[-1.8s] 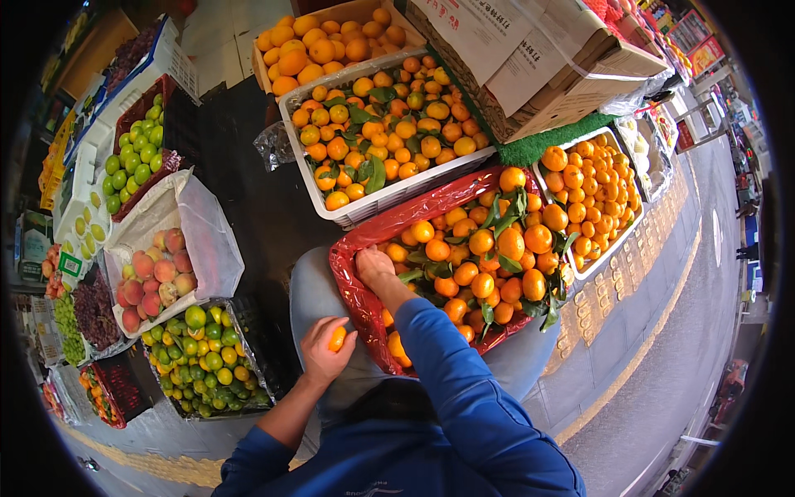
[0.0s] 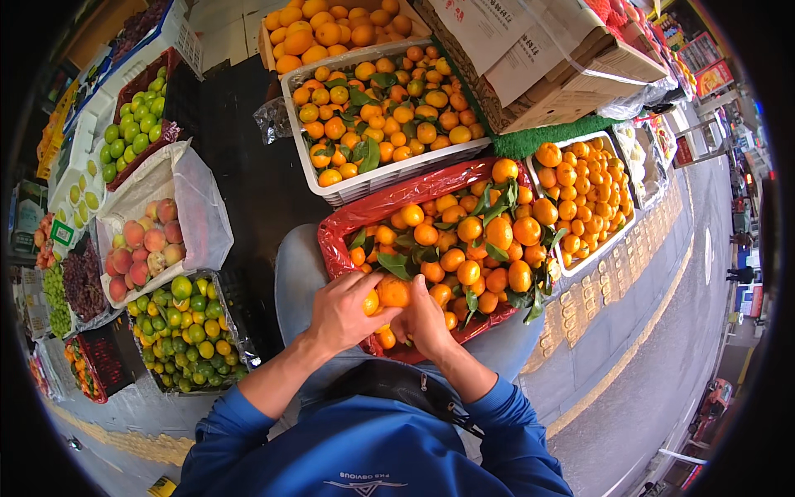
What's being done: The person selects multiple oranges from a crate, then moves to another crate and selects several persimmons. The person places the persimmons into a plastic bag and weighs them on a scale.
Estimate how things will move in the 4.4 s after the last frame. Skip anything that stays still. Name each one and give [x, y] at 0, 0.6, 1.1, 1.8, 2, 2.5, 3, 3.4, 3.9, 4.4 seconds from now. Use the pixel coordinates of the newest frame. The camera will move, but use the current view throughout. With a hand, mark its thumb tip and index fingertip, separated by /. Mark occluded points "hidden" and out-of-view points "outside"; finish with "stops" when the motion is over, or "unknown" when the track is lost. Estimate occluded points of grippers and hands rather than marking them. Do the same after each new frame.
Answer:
small orange: [369, 302] [342, 307] [319, 310] [341, 295] [332, 306] [317, 311] [317, 311] [330, 322] [360, 326] [358, 338]
orange with a cluster of leaves: hidden hidden hidden hidden [412, 273] [404, 275] [398, 275] [402, 272] [388, 297] [385, 311]
left hand: [396, 308]/[382, 275] [318, 274]/[350, 286] [307, 285]/[325, 300] [331, 272]/[347, 283] [321, 286]/[338, 294] [307, 286]/[327, 299] [307, 286]/[326, 299] [331, 302]/[344, 306] [374, 307]/[375, 285] [369, 329]/[369, 290]
right hand: [411, 276]/[387, 307] [424, 277]/[413, 284] [383, 328]/[387, 303] [379, 301]/[380, 273] [399, 292]/[407, 261] [396, 292]/[400, 256] [406, 285]/[394, 260] [426, 258]/[389, 270] [397, 278]/[381, 300] [375, 332]/[386, 292]

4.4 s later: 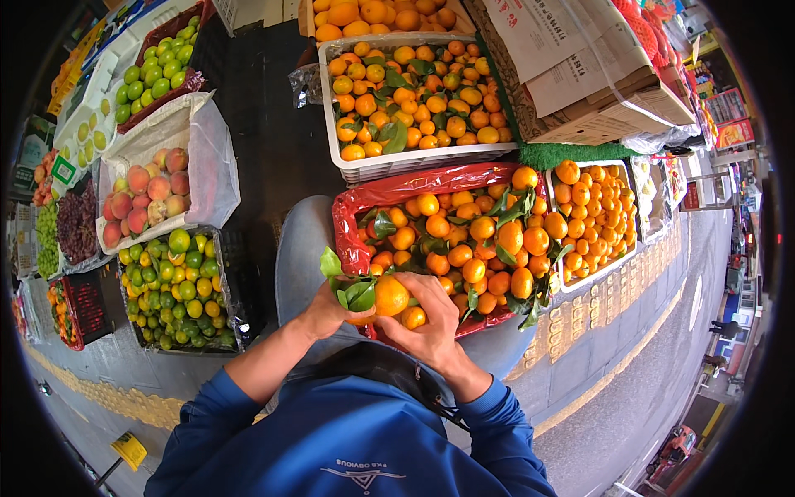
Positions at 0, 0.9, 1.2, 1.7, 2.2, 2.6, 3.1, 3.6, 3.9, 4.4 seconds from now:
small orange: [359, 318] [321, 298] [321, 298] [321, 297] [324, 299] [359, 305] [357, 305] [334, 294] stops
large yellowish orange: hidden hidden hidden [406, 234] [412, 253] [383, 273] [388, 280] [405, 227] [379, 216] [379, 216]
left hand: [372, 311]/[377, 271] [322, 264]/[338, 275] [321, 265]/[337, 276] [321, 264]/[337, 275] [325, 265]/[340, 277] [363, 279]/[378, 271] [363, 276]/[378, 268] [336, 265]/[352, 262] stops
right hand: [380, 314]/[399, 275] [375, 323]/[376, 319] [379, 314]/[380, 302] [423, 229]/[404, 211] [410, 272]/[416, 228] [380, 303]/[384, 257] [382, 296]/[395, 254] [415, 245]/[410, 247] [410, 317]/[412, 302] [382, 304]/[388, 299]

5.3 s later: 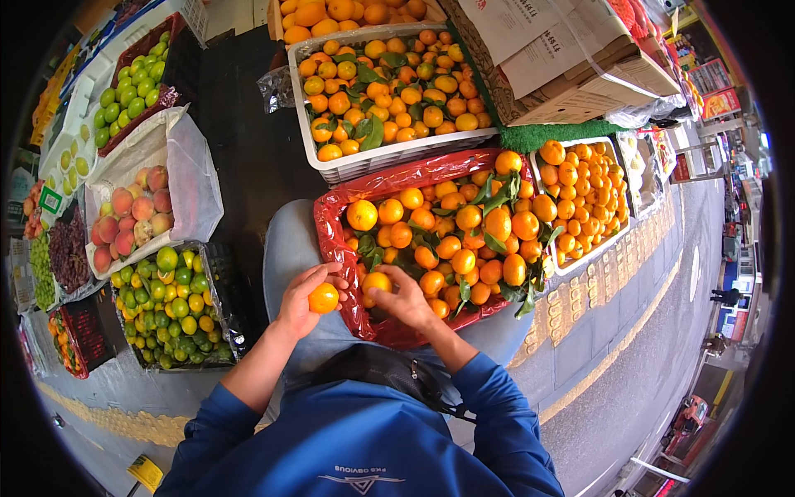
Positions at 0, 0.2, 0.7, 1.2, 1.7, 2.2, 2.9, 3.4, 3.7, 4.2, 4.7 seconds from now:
small orange: [323, 298] [326, 300] [333, 308] [342, 309] [344, 324] [315, 309] [312, 304] [311, 304] [311, 305] [312, 306] [345, 322]
yellowish orange: [376, 286] [386, 274] [398, 282] [355, 277] [357, 291] [368, 243] stops
orange with a leaf: hidden hidden hidden hidden hidden hidden hidden [377, 257] [374, 210] [379, 227] [379, 227]
left hand: [320, 268]/[339, 266] [327, 272]/[344, 268] [343, 285]/[352, 274] [354, 285]/[362, 271] [324, 273]/[371, 287] [305, 268]/[343, 282] [301, 264]/[337, 276] [301, 265]/[336, 275] [301, 265]/[336, 275] [302, 265]/[338, 275] [357, 302]/[367, 296]
right hand: [369, 291]/[376, 269] [400, 264]/[379, 256] [420, 257]/[373, 286] [376, 286]/[372, 267] [356, 314]/[359, 271] [374, 259]/[381, 248] [365, 297]/[374, 274] [369, 269]/[382, 244] [382, 255]/[386, 248] [384, 304]/[385, 292] [383, 310]/[383, 270]

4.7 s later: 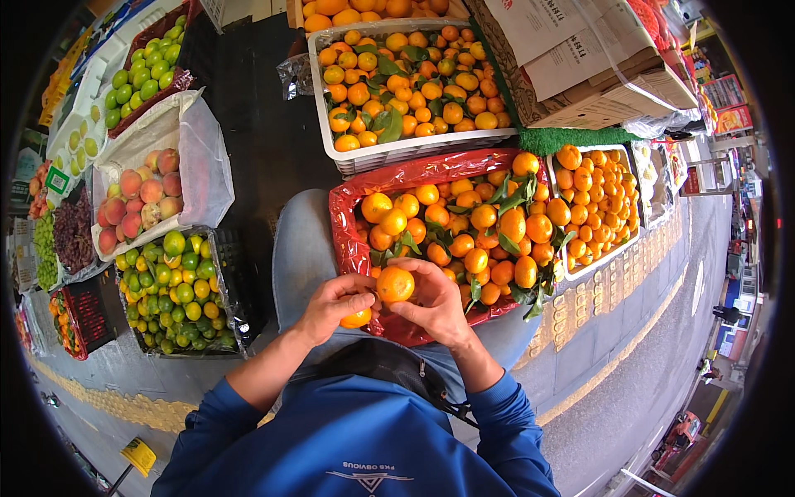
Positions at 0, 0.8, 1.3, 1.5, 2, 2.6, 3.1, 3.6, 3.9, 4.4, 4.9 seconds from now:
small orange: [355, 316] [338, 292] [327, 287] [327, 289] [326, 289] [368, 290] [361, 295] [365, 292] [366, 296] [367, 305] [358, 291]
orange with a narrow leaf: [395, 285] [413, 192] [426, 198] stops
plump orange: hidden hidden hidden [435, 301] [419, 267] [391, 280] [393, 275] [401, 280] [402, 284] [394, 281] [376, 254]
left hand: [368, 296]/[378, 290] [330, 253]/[355, 268] [321, 254]/[343, 266] [320, 255]/[342, 266] [321, 256]/[342, 266] [393, 296]/[384, 258] [382, 277]/[382, 260] [390, 288]/[387, 260] [393, 294]/[389, 266] [385, 288]/[385, 267] [361, 263]/[371, 250]
right hand: [395, 306]/[397, 265] [425, 266]/[434, 256] [435, 315]/[435, 295] [433, 306]/[431, 289] [441, 255]/[407, 265] [408, 265]/[394, 304] [399, 285]/[404, 266] [403, 285]/[406, 263] [411, 284]/[408, 264] [418, 280]/[403, 261] [412, 283]/[407, 274]

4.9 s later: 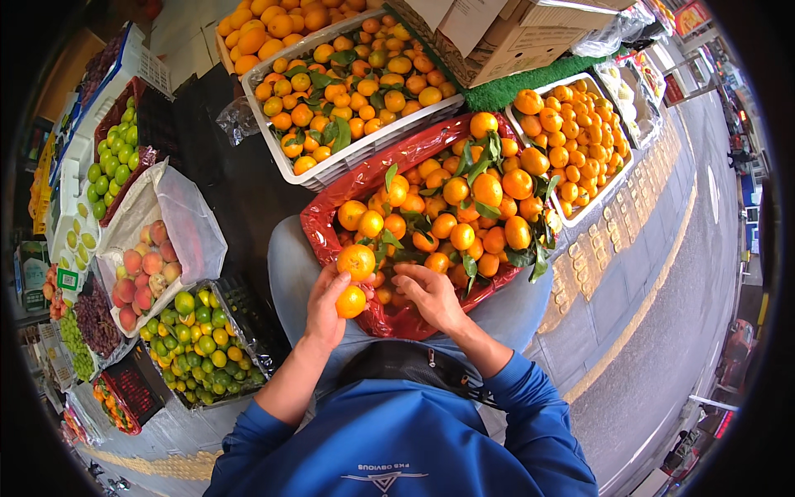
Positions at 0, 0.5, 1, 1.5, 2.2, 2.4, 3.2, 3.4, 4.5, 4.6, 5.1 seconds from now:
small orange: [350, 301] [353, 300] [338, 286] [337, 292] [337, 293] [354, 302] [343, 303] [343, 303] [375, 308] [375, 308] [323, 297]
plump orange: [355, 261] [360, 261] [338, 220] [342, 239] stops
glossy orange: [436, 263] [436, 263] [436, 263] [429, 267] [403, 271] [393, 277] [343, 272] [343, 272] [331, 220] stops
orange with a green leaf: hidden hidden hidden hidden hidden hidden hidden hidden [398, 292] [396, 293] [323, 266]
left hand: [344, 273]/[353, 258] [354, 280]/[350, 251] [338, 263]/[331, 249] [338, 273]/[340, 263] [347, 279]/[347, 268] [377, 301]/[366, 267] [338, 275]/[353, 276] [338, 274]/[353, 275] [403, 311]/[387, 271] [398, 310]/[384, 272] [307, 270]/[333, 268]
right hand: [403, 278]/[398, 270] [409, 290]/[406, 279] [453, 283]/[455, 280] [429, 279]/[436, 253] [423, 256]/[389, 275] [414, 256]/[388, 289] [439, 289]/[439, 275] [440, 285]/[438, 272] [419, 265]/[393, 299] [423, 264]/[401, 299] [422, 295]/[432, 289]

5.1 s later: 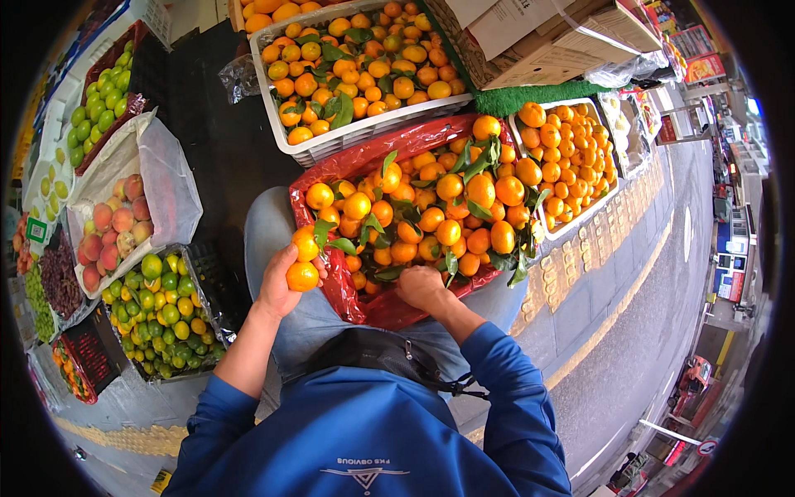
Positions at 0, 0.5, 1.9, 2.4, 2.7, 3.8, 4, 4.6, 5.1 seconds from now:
small orange: [302, 276] [300, 274] [295, 274] [296, 274] [297, 274] [295, 274] [292, 274] [318, 288] [316, 349]
large orange with broad leaves: hidden hidden hidden hidden [385, 260] [379, 268] [380, 265] [407, 253] [321, 268]
left hand: [289, 246]/[314, 247] [286, 243]/[313, 244] [278, 240]/[307, 239] [281, 242]/[308, 239] [281, 242]/[310, 241] [279, 239]/[309, 240] [276, 240]/[309, 238] [291, 249]/[339, 236] [309, 318]/[314, 254]
right hand: [397, 286]/[407, 281] [391, 245]/[383, 264] [391, 277]/[402, 256] [402, 233]/[395, 239] [381, 270]/[384, 253] [356, 302]/[380, 238] [358, 294]/[383, 235] [421, 234]/[393, 236] [331, 281]/[329, 250]

